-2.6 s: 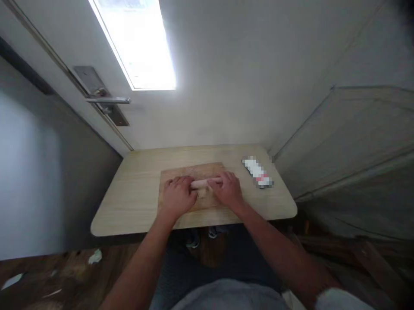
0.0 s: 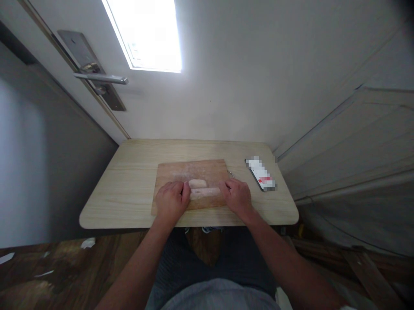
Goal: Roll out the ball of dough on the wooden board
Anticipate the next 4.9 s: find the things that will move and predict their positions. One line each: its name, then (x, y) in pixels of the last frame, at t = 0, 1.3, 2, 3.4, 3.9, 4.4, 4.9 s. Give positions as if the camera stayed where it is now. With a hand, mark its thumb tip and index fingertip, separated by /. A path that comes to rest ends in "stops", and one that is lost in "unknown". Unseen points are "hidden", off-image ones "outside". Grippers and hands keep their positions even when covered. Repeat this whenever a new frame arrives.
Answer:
wooden rolling pin: (204, 192) (204, 184) (204, 183) (203, 183) (203, 179) (203, 184) (203, 186)
left hand: (186, 184)/(185, 194) (187, 174)/(184, 184) (186, 174)/(184, 186) (186, 172)/(186, 169) (186, 167)/(187, 163) (187, 170)/(187, 166) (188, 175)/(188, 171)
right hand: (222, 182)/(224, 193) (221, 174)/(223, 184) (221, 175)/(223, 184) (221, 171)/(220, 170) (221, 168)/(219, 163) (220, 172)/(220, 166) (220, 176)/(220, 170)

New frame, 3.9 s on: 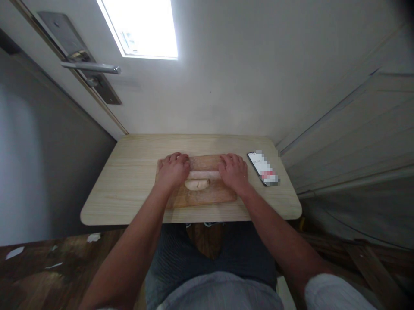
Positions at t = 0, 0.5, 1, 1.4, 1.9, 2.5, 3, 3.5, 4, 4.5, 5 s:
wooden rolling pin: (204, 175) (204, 179) (204, 181) (204, 184) (204, 187) (205, 191) (205, 194) (205, 198) (212, 185) (209, 184) (209, 181)
left hand: (186, 162)/(188, 158) (188, 166)/(187, 161) (188, 171)/(188, 167) (188, 175)/(188, 170) (187, 180)/(188, 174) (188, 185)/(189, 177) (187, 190)/(189, 179) (185, 195)/(185, 195) (196, 180)/(194, 180) (194, 176)/(195, 165) (199, 167)/(198, 162)
right hand: (222, 163)/(221, 157) (222, 167)/(221, 161) (221, 172)/(221, 166) (221, 174)/(221, 169) (221, 179)/(221, 173) (222, 186)/(221, 179) (224, 190)/(221, 186) (219, 199)/(222, 193) (229, 188)/(229, 181) (217, 187)/(222, 178) (217, 180)/(222, 170)

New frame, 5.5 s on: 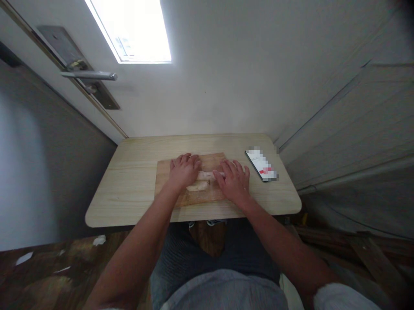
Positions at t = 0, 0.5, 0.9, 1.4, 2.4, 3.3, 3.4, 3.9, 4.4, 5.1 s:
wooden rolling pin: (208, 176) (207, 173) (207, 171) (207, 170) (210, 180) (212, 191) (212, 192) (210, 186) (209, 178) (209, 179)
left hand: (198, 162)/(197, 157) (199, 160)/(198, 154) (199, 158)/(199, 153) (199, 156)/(198, 151) (201, 170)/(200, 162) (203, 187)/(200, 170) (203, 188)/(199, 171) (200, 179)/(197, 165) (199, 167)/(197, 158) (200, 168)/(198, 159)
right hand: (216, 172)/(220, 163) (215, 168)/(220, 161) (216, 165)/(219, 158) (216, 163)/(220, 155) (218, 180)/(224, 168) (219, 198)/(225, 182) (220, 199)/(226, 183) (216, 188)/(222, 175) (214, 176)/(220, 166) (215, 177)/(220, 168)

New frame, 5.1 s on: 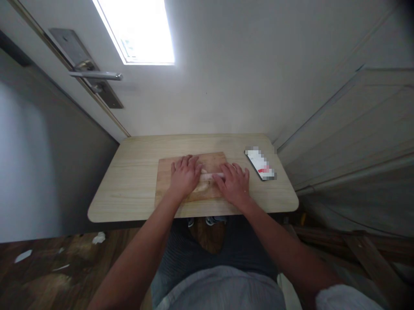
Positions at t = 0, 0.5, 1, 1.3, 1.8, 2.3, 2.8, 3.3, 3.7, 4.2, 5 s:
wooden rolling pin: (209, 177) (210, 186) (200, 184) (198, 182) (196, 178) (195, 174) (194, 171) (194, 170) (195, 173) (197, 179) (199, 182)
pale piece of dough: (201, 185) (203, 179) (197, 181) (197, 183) (196, 185) (195, 183) (195, 180) (196, 178) (195, 181) stops
left hand: (201, 166)/(198, 158) (202, 183)/(198, 169) (187, 179)/(182, 168) (184, 178)/(182, 167) (183, 170)/(182, 162) (181, 165)/(182, 159) (181, 161)/(181, 156) (181, 159)/(181, 154) (183, 163)/(182, 157) (185, 172)/(185, 165) (188, 176)/(187, 166)
right hand: (215, 175)/(220, 166) (216, 191)/(222, 179) (206, 188)/(210, 178) (206, 180)/(209, 171) (202, 172)/(206, 164) (201, 165)/(205, 160) (200, 161)/(203, 154) (200, 158)/(203, 152) (202, 164)/(206, 159) (205, 175)/(210, 164) (207, 183)/(214, 169)

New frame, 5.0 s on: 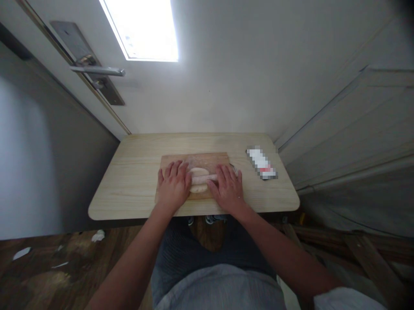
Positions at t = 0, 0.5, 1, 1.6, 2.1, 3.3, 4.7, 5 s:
wooden rolling pin: (201, 180) (200, 172) (200, 171) (203, 184) (204, 190) (202, 176) (204, 183) (204, 186)
left hand: (190, 175)/(188, 164) (189, 161)/(189, 155) (189, 161)/(189, 155) (191, 179)/(190, 168) (191, 191)/(188, 174) (192, 167)/(190, 159) (192, 179)/(190, 169) (192, 183)/(191, 170)
right hand: (209, 182)/(215, 167) (207, 166)/(212, 159) (208, 167)/(212, 159) (209, 193)/(217, 175) (211, 208)/(220, 186) (210, 174)/(215, 163) (209, 190)/(216, 173) (210, 195)/(217, 177)

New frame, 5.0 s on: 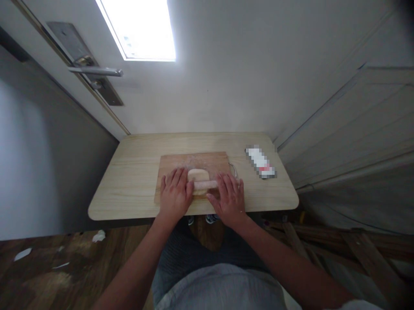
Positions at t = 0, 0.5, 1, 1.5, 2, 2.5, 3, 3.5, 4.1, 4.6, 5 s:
wooden rolling pin: (203, 185) (203, 189) (204, 192) (203, 194) (203, 189) (202, 184) (201, 179) (199, 176) (199, 174) (200, 180) (201, 186)
left hand: (191, 183)/(190, 170) (191, 190)/(188, 174) (191, 195)/(187, 178) (194, 201)/(187, 181) (196, 193)/(187, 175) (192, 181)/(187, 169) (191, 173)/(188, 165) (189, 168)/(186, 161) (189, 164)/(190, 160) (190, 173)/(190, 166) (190, 181)/(189, 170)
right hand: (209, 195)/(216, 176) (210, 202)/(218, 182) (212, 207)/(219, 187) (213, 210)/(219, 190) (212, 199)/(218, 180) (210, 188)/(215, 173) (208, 178)/(213, 166) (207, 173)/(211, 164) (207, 171)/(210, 163) (208, 184)/(212, 170) (209, 195)/(214, 178)

